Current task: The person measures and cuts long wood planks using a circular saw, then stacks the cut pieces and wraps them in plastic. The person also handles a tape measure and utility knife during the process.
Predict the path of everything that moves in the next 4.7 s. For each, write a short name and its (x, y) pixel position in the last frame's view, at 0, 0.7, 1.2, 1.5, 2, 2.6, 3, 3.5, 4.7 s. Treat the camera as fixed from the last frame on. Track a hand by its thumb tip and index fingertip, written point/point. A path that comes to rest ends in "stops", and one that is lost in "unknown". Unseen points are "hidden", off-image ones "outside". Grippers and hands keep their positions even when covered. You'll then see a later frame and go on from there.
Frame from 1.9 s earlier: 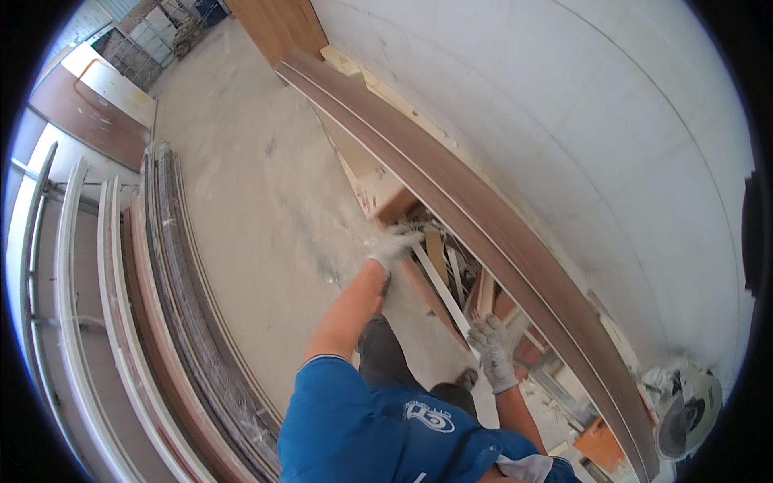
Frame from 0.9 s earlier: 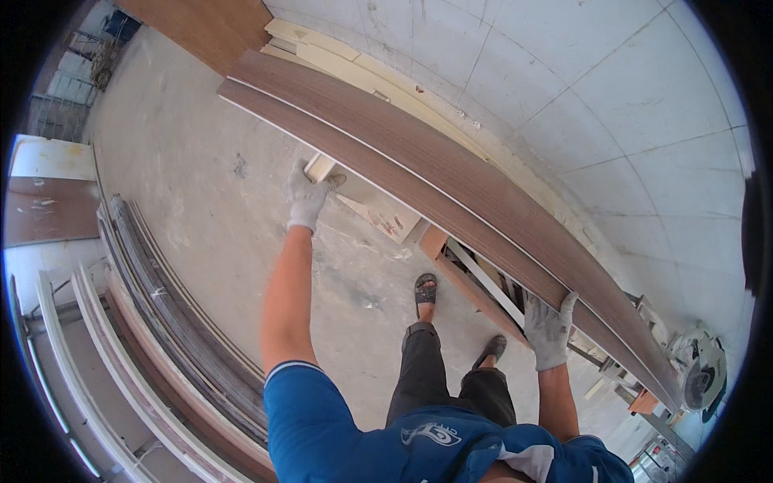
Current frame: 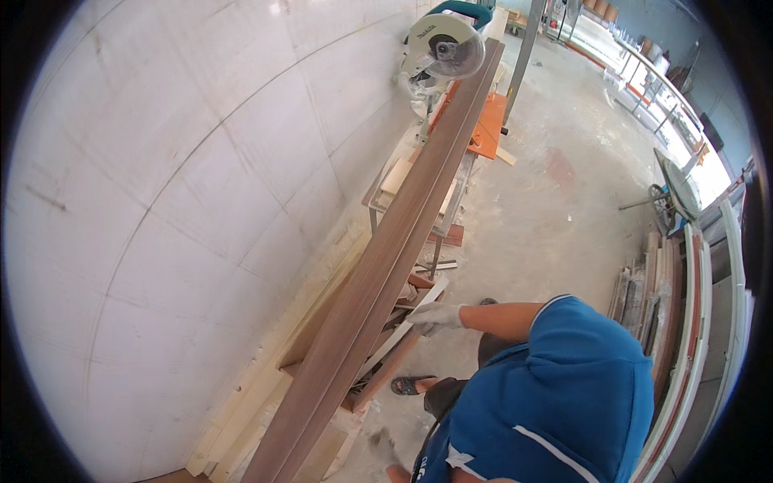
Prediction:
pair of long brown wood planks: (393, 254) (393, 254) (393, 254) (393, 254) (481, 58) (481, 54) (481, 52) (482, 52) (477, 65)
left hand: (386, 429)/(386, 430) (530, 178)/(519, 180) (514, 116)/(510, 120) (505, 96)/(497, 95) (497, 72)/(485, 62) (493, 73)/(483, 64) (490, 69)/(477, 58) stops
right hand: (408, 319)/(409, 321) (575, 163)/(570, 171) (531, 75)/(528, 81) (504, 56)/(504, 63) (494, 55)/(496, 60) (495, 44)/(496, 48) (484, 42)/(483, 44) (485, 42)/(484, 43) (476, 35)/(475, 36)

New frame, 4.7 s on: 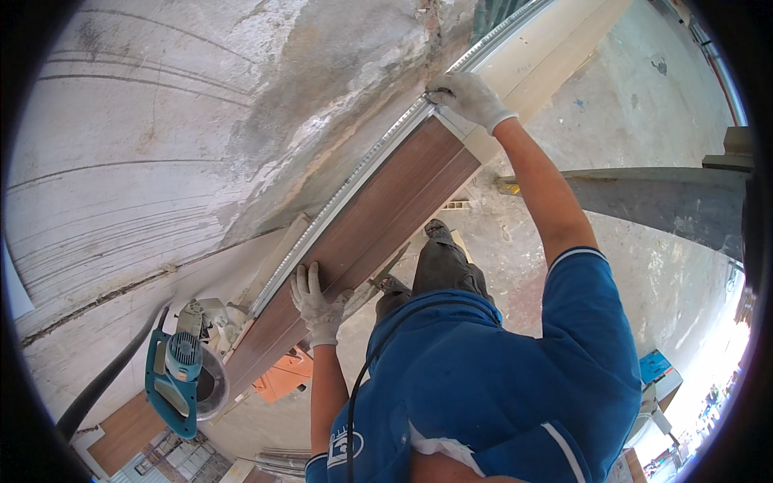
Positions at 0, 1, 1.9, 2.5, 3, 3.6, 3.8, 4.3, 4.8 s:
left hand: (349, 294)/(313, 263) (348, 295)/(312, 264) (285, 336)/(290, 331) stops
right hand: (433, 96)/(433, 89) (431, 95)/(431, 88) (471, 157)/(479, 153) (448, 137)/(451, 136) (449, 126)/(454, 129) (459, 112)/(462, 107) (450, 99)/(448, 89) (444, 98)/(441, 90) (442, 97)/(441, 86)

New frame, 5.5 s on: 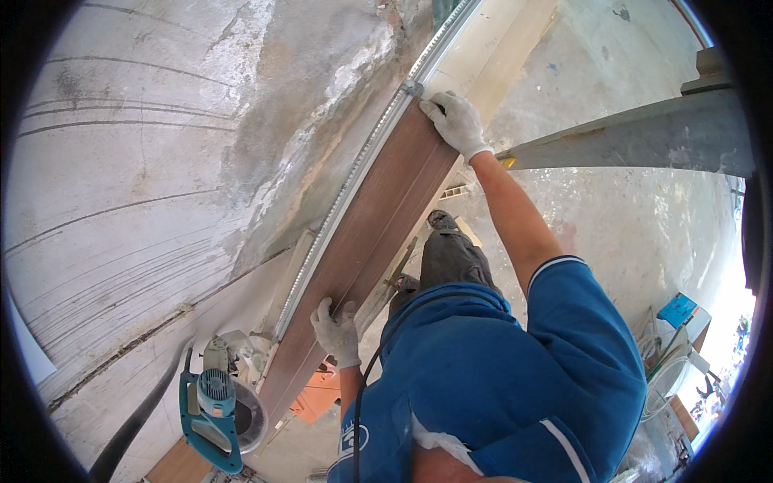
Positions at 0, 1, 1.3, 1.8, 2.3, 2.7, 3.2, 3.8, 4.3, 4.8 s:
right hand: (424, 104)/(429, 105) (417, 98)/(418, 86) (412, 89)/(418, 80) (409, 83)/(413, 76) (413, 83)/(418, 76) (408, 83)/(410, 77) (408, 86)/(409, 79) (408, 85)/(409, 77) (410, 86)/(409, 78) (414, 93)/(410, 75)

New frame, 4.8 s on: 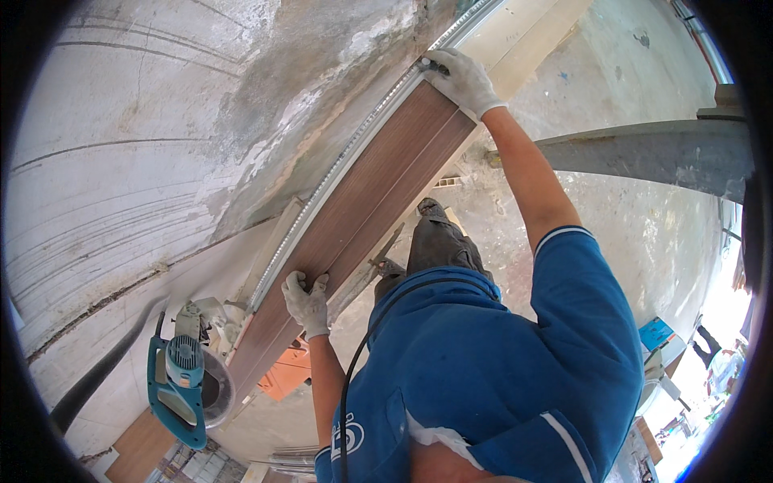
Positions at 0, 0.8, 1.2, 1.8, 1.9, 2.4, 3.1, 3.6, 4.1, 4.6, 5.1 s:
pair of long brown wood planks: (353, 214) (352, 214) (351, 213) (352, 212) (352, 211) (326, 257) (350, 214) stops

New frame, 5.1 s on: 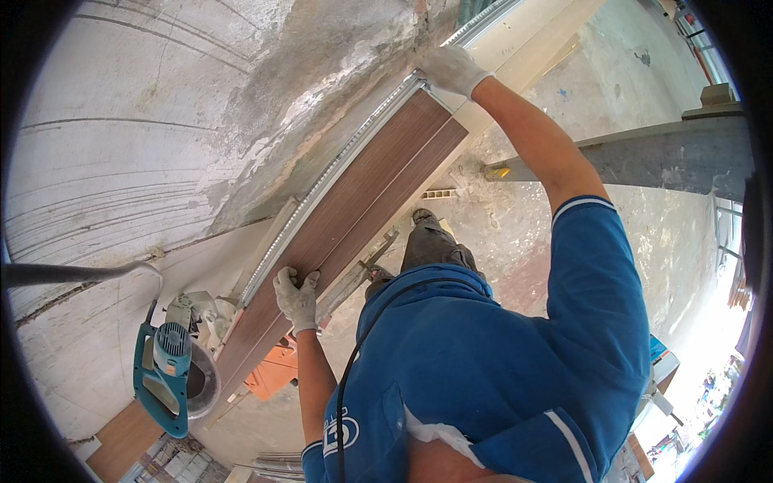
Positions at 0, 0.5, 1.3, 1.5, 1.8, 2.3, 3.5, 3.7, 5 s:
pair of long brown wood planks: (343, 217) (340, 216) (343, 218) (338, 215) (342, 212) (349, 203) (349, 203) (352, 201) (355, 199)
left hand: (316, 276)/(294, 274) (315, 274)/(294, 272) (313, 277)/(289, 267) (315, 276)/(286, 253) (318, 272)/(288, 246) (316, 272)/(296, 251) (317, 275)/(297, 257) (317, 275)/(298, 256) (321, 270)/(303, 250)
right hand: (419, 71)/(424, 67) (422, 69)/(428, 69) (469, 132)/(477, 129) (444, 163)/(446, 171) (445, 161)/(439, 175) (464, 147)/(465, 151) (437, 114)/(440, 114) stops

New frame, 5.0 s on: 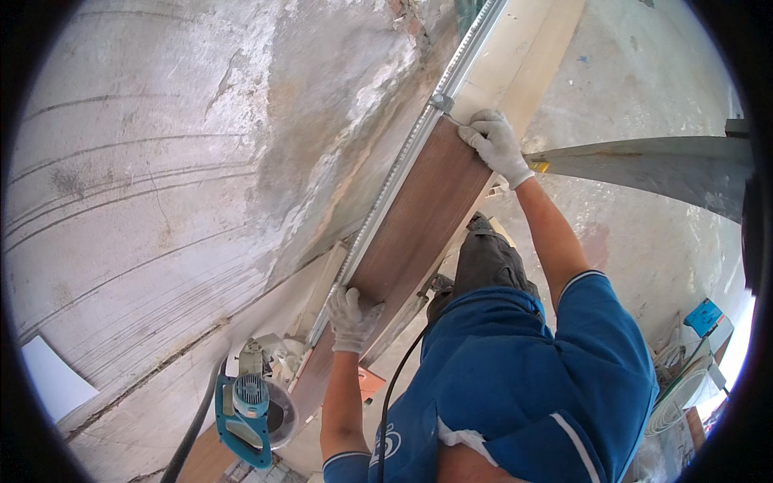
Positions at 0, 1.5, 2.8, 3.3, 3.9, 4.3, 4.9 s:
pair of long brown wood planks: (399, 242) (326, 351) (310, 387) stops
teal and white circular miter saw: (250, 414) (250, 414) (250, 414) (253, 405) (303, 388) (282, 400) (248, 386)
left hand: (379, 307)/(358, 293) (360, 384)/(342, 387) (324, 396)/(306, 394) (325, 394)/(307, 390) (325, 393)/(306, 390) (324, 398)/(307, 395) (368, 408)/(361, 402)
right hand: (463, 132)/(469, 133) (388, 306)/(360, 293) (213, 439)/(219, 408) (204, 415)/(221, 408) (312, 427)/(320, 410) (262, 440)/(276, 425) (280, 395)/(284, 370)

